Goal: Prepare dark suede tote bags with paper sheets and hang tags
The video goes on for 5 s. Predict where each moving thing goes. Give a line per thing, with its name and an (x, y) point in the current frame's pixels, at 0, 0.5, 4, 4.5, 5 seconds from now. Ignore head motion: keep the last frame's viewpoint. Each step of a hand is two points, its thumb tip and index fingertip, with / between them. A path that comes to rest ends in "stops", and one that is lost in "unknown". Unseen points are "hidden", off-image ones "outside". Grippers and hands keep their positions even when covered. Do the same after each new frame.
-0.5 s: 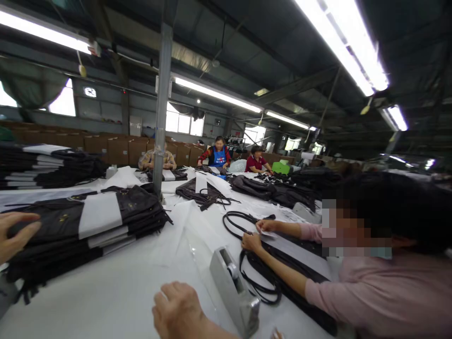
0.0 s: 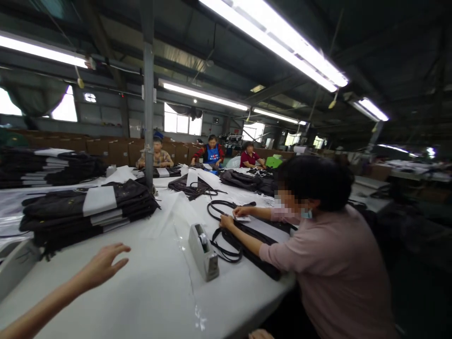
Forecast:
long white paper sheet: hidden hidden (132, 327) (141, 299) (121, 281)
left hand: (132, 237)/(138, 234) (203, 282)/(202, 268) unknown

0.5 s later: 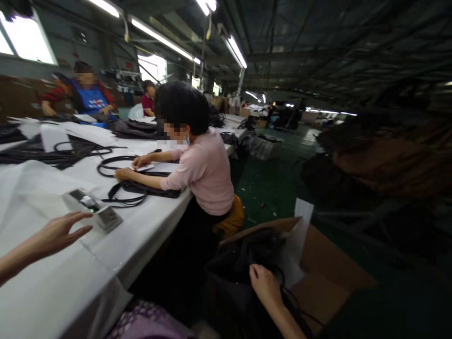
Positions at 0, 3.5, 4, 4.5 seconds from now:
long white paper sheet: hidden outside (4, 294) outside
right hand: (254, 272)/(250, 280) (42, 323)/(25, 316) unknown

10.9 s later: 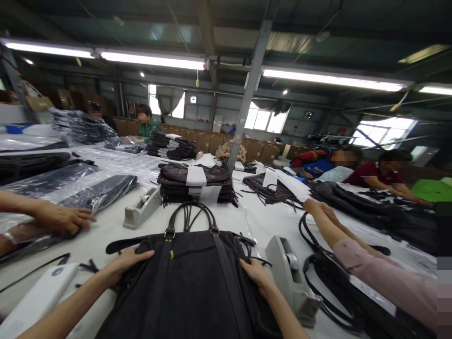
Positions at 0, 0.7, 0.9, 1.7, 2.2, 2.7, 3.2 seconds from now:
dark suede tote bag with zip pocket: (191, 287) (201, 282) (200, 281) (191, 295) (195, 300) (190, 300) (199, 289)
left hand: (154, 249)/(153, 253) (161, 238)/(160, 230) (160, 240)/(160, 232) (159, 236)/(157, 222) (131, 291)/(129, 272) (123, 283)/(125, 283) (170, 254)/(165, 251)
right hand: (239, 258)/(239, 262) (257, 262)/(256, 259) (253, 266)/(252, 263) (249, 257)/(250, 258) (248, 257)/(249, 259) (256, 256)/(250, 260) (263, 286)/(258, 281)

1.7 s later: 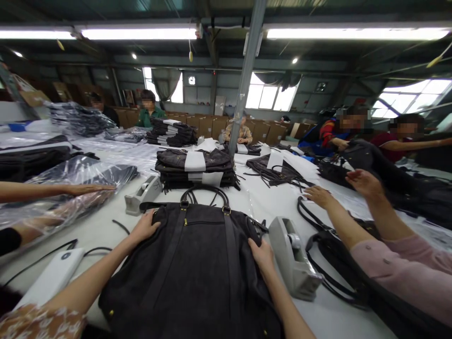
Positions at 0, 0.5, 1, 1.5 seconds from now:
left hand: (161, 220)/(158, 207) (135, 269)/(134, 253) (128, 263)/(131, 262) (167, 237)/(165, 234)
right hand: (251, 237)/(252, 237) (250, 237)/(252, 238) (259, 236)/(253, 240) (264, 264)/(261, 258)

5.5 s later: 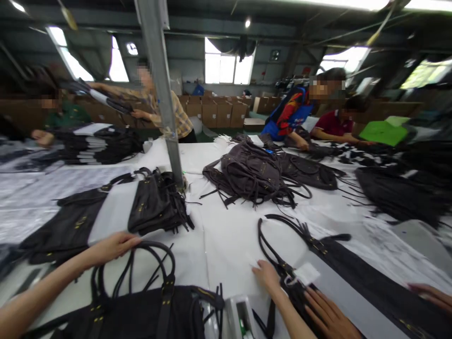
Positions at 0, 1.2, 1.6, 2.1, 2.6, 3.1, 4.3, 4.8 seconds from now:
small white tag strip: (148, 236) (138, 229) (121, 264) (145, 239) (141, 233) (137, 237) hidden (114, 226)
left hand: (141, 240)/(127, 252) (137, 233)/(130, 243) (138, 238)/(134, 245) (137, 245)/(139, 245) (138, 225)/(138, 229) (130, 231)/(131, 235) unknown
right hand: (257, 268)/(255, 270) (128, 261)/(135, 254) (130, 268)/(120, 262) (142, 243)/(147, 242) (135, 229)/(137, 239) (134, 230)/(133, 244) (68, 199)/(43, 200) (114, 240)/(108, 233)

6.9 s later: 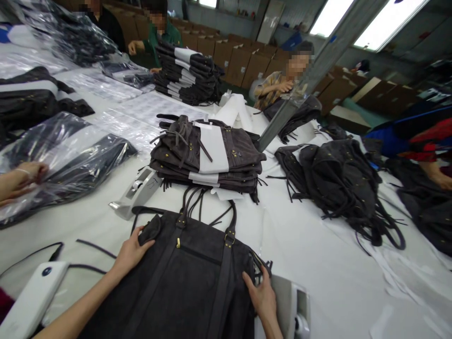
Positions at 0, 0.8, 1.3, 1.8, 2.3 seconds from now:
dark suede tote bag with zip pocket: (180, 292) (179, 288) (182, 262) (182, 256) (182, 256)
long white paper sheet: (229, 194) (229, 194) (229, 194) (211, 206) (219, 217)
left hand: (154, 238)/(147, 226) (151, 238)/(146, 228) (160, 235)/(160, 219) (195, 233)/(198, 220) (194, 232)/(198, 219)

